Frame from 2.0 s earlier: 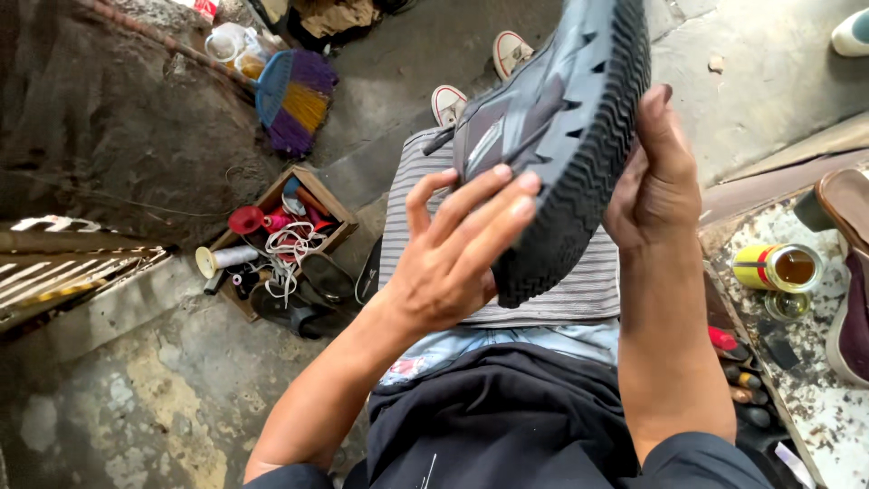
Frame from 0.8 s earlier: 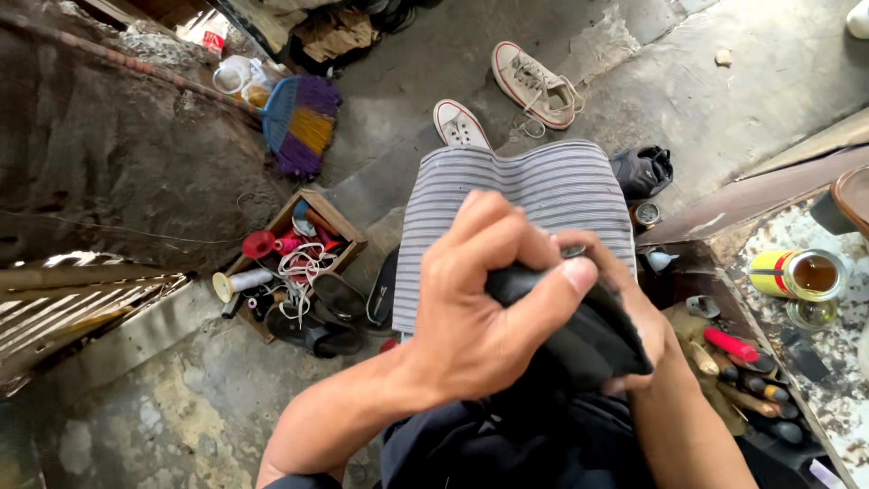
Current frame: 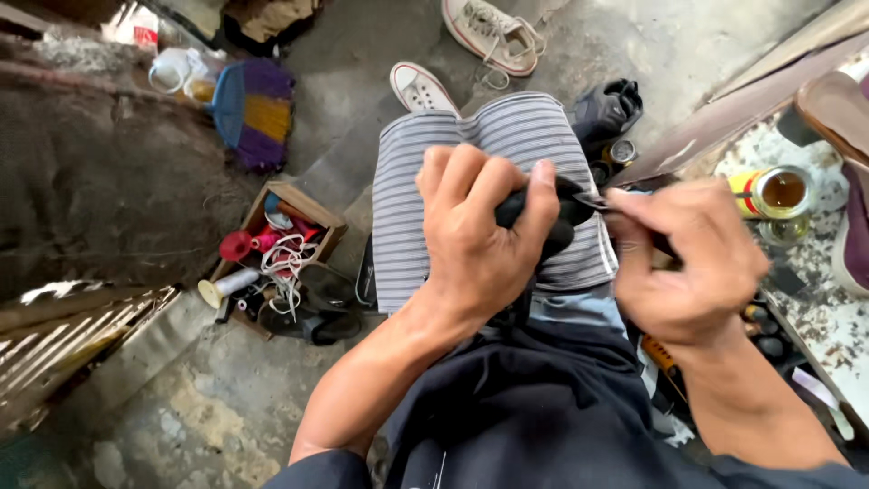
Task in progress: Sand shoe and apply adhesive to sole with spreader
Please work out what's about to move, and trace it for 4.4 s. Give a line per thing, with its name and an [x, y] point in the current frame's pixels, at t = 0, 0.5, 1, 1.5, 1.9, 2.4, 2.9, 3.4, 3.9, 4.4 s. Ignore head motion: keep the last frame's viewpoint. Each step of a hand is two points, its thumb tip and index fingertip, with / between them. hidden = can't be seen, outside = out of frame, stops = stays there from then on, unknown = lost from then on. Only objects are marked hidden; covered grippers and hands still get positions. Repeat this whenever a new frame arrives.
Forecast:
black sneaker with treaded sole: [543, 224] [551, 235] [545, 229] [539, 224] [536, 226] [533, 220] [549, 226] [518, 221] [473, 221] [511, 213]
dark red sandpaper strip: [627, 221] [616, 233] [607, 220] [596, 198] [555, 194] [665, 239] outside [859, 310] stops
flat dark glue spreader: [785, 278] [785, 278] [785, 278] [785, 278] [785, 278] [785, 278] [785, 278] [814, 281] [811, 198] [795, 192]
left hand: [545, 165]/[513, 208] [545, 163]/[515, 204] [534, 160]/[505, 199] [554, 237]/[533, 174] [540, 223]/[526, 183] [509, 190]/[493, 139] [540, 137]/[498, 137] [483, 115]/[451, 139] [370, 156]/[352, 179] [454, 211]/[414, 202]
right hand: [622, 199]/[617, 193] [612, 208]/[605, 203] [604, 198]/[595, 194] [622, 185]/[605, 187] [581, 183]/[559, 177] [673, 241]/[668, 239] [851, 316]/[844, 309] [801, 274]/[830, 277] [819, 199]/[827, 184] [786, 191]/[791, 185]

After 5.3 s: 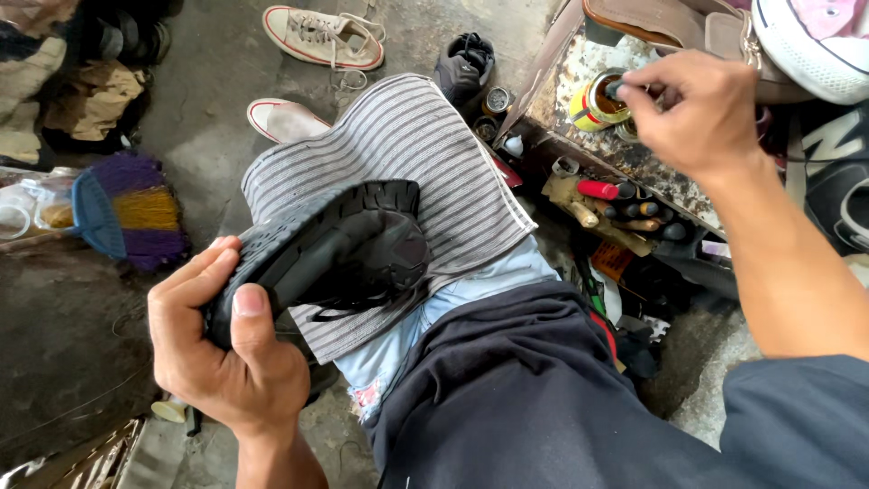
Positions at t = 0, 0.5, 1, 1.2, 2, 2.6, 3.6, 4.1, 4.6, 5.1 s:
flat dark glue spreader: [622, 91] [654, 75] [651, 115] [611, 129] [359, 218] [344, 227] [342, 229] [343, 232] [353, 216] [332, 242]
left hand: [241, 291]/[233, 265] [242, 288]/[232, 263] [252, 284]/[235, 262] [238, 258]/[254, 250] [305, 258]/[298, 254] [299, 276]/[296, 246] [263, 281]/[287, 254] [272, 273]/[288, 250] [263, 275]/[282, 248] [259, 273]/[280, 246]
right hand: [624, 82]/[625, 77] [668, 55]/[680, 50] [665, 87]/[675, 74] [678, 73]/[677, 11] [410, 184]/[372, 215] [400, 199]/[353, 227] [387, 213]/[353, 228] [376, 233]/[355, 241] [374, 212]/[367, 220] [356, 245]/[351, 251]

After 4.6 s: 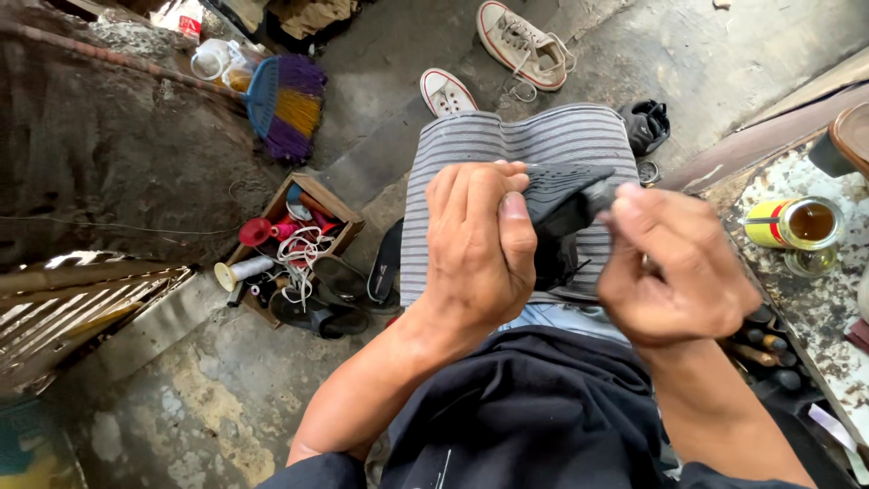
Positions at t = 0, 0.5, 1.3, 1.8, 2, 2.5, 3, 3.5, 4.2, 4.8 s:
black sneaker with treaded sole: [559, 215] [555, 214] [538, 213] [571, 202] [572, 201] [572, 196] [576, 203] [559, 198] [551, 204] [553, 204]
flat dark glue spreader: [604, 194] [576, 206] [727, 179] [858, 227] [828, 217] [840, 217] [857, 238] [797, 216] [595, 181] [588, 187]
left hand: [510, 201]/[522, 190] [508, 198]/[521, 188] [474, 174]/[489, 167] [491, 159]/[497, 158] [489, 160]/[490, 159] [492, 155]/[490, 157] [495, 160]/[497, 162] [515, 184]/[510, 144] [542, 214]/[526, 161] [546, 221]/[527, 166]
right hand: [619, 200]/[618, 203] [589, 218]/[590, 220] [763, 182]/[757, 183] outside [826, 220]/[831, 209] [859, 216]/outside outside [792, 229]/[841, 215] [610, 206]/[609, 203] [597, 216]/[610, 210]

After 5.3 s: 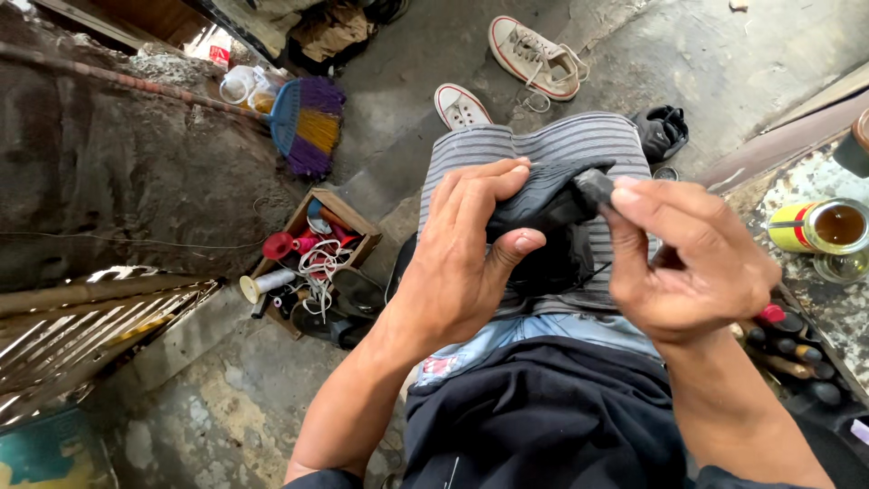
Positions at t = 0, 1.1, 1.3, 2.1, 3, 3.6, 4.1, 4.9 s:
black sneaker with treaded sole: [546, 217] [529, 223] [533, 222] [540, 216] [551, 217] [546, 221] [544, 225] [541, 228]
flat dark glue spreader: [597, 187] [592, 183] [588, 184] [562, 209] [665, 178] [625, 198] [607, 197] [590, 202]
left hand: [536, 237]/[520, 178] [529, 241]/[511, 179] [526, 237]/[509, 176] [528, 240]/[516, 180] [519, 228]/[509, 176] [527, 239]/[513, 180] [532, 245]/[515, 184] [543, 255]/[519, 185]
right hand: [615, 196]/[624, 194] [609, 186]/[617, 192] [598, 188]/[612, 190] [604, 230]/[578, 231] [670, 184]/[703, 168] [615, 207]/[635, 182] [597, 196]/[611, 179] [634, 184]/[595, 191]

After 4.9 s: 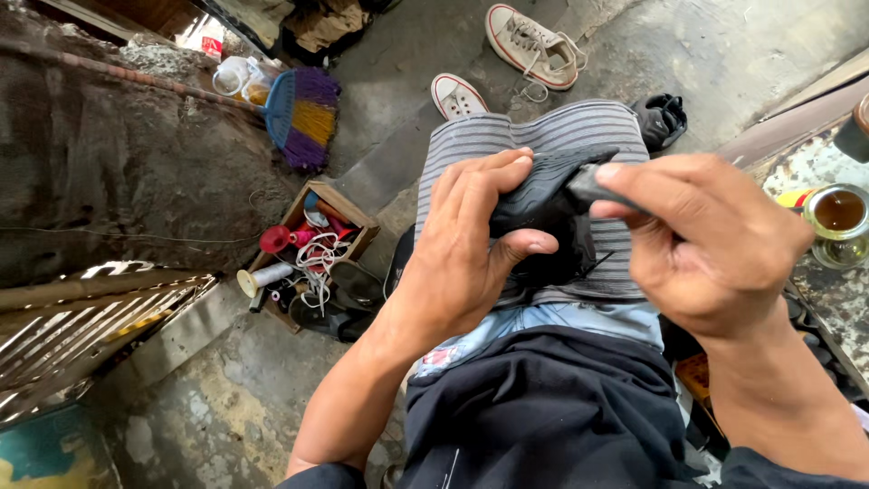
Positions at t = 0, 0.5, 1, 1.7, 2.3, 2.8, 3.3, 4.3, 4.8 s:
black sneaker with treaded sole: [547, 213] [555, 213] [560, 209] [552, 212] [553, 213] [558, 209] [568, 207] stops
flat dark glue spreader: [597, 186] [622, 177] [646, 168] [646, 165] [602, 188] [595, 199] [639, 169] [617, 179] [599, 197]
left hand: [549, 241]/[525, 170] [547, 247]/[524, 174] [547, 242]/[525, 174] [545, 245]/[522, 175] [553, 251]/[530, 176] [562, 250]/[535, 172] [557, 242]/[531, 170] [558, 246]/[536, 174] [566, 250]/[539, 176]
right hand: [643, 166]/[603, 174] [614, 169]/[628, 155] [638, 158]/[644, 152] [644, 159]/[645, 164] [642, 164]/[608, 172] [618, 193]/[603, 186] [643, 168]/[638, 162] [657, 161]/[621, 165] [654, 177]/[603, 182]

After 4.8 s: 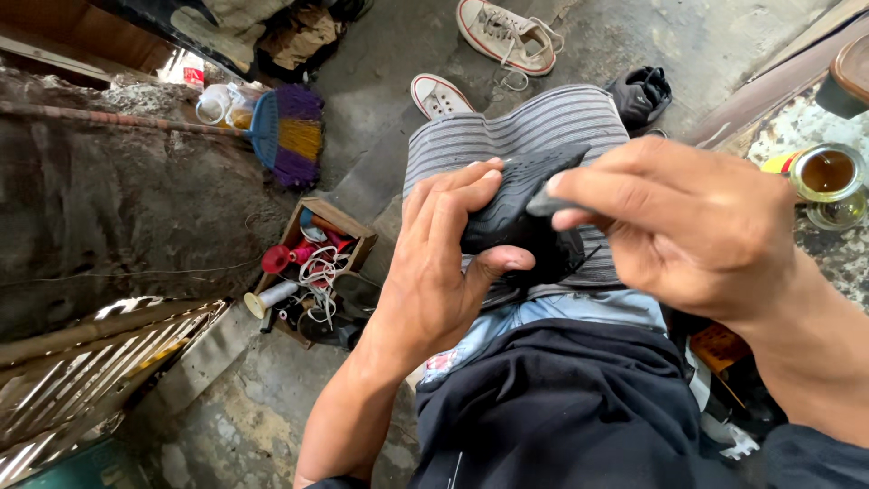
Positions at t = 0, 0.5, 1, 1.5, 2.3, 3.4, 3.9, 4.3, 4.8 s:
black sneaker with treaded sole: [523, 217] [524, 212] [511, 221] [492, 210] [496, 143] [513, 182] [518, 171] [568, 171] [557, 169]
flat dark glue spreader: [551, 201] [612, 153] [569, 193] [616, 149] [746, 5] [572, 102] outside [863, 168] [832, 162]
left hand: [526, 258]/[493, 185] [516, 251]/[487, 182] [511, 252]/[483, 182] [474, 215]/[452, 159] [483, 37]/[476, 41] [540, 157]/[506, 106] [520, 166]/[482, 108] [568, 184]/[527, 119] [551, 181]/[506, 119]
right hand: [603, 176]/[553, 187] [612, 147]/[609, 149] [571, 190]/[567, 180] [605, 144]/[617, 137] [779, 30]/[797, 5] [603, 103]/[594, 133] outside [858, 165]/outside [821, 163]/[833, 150]

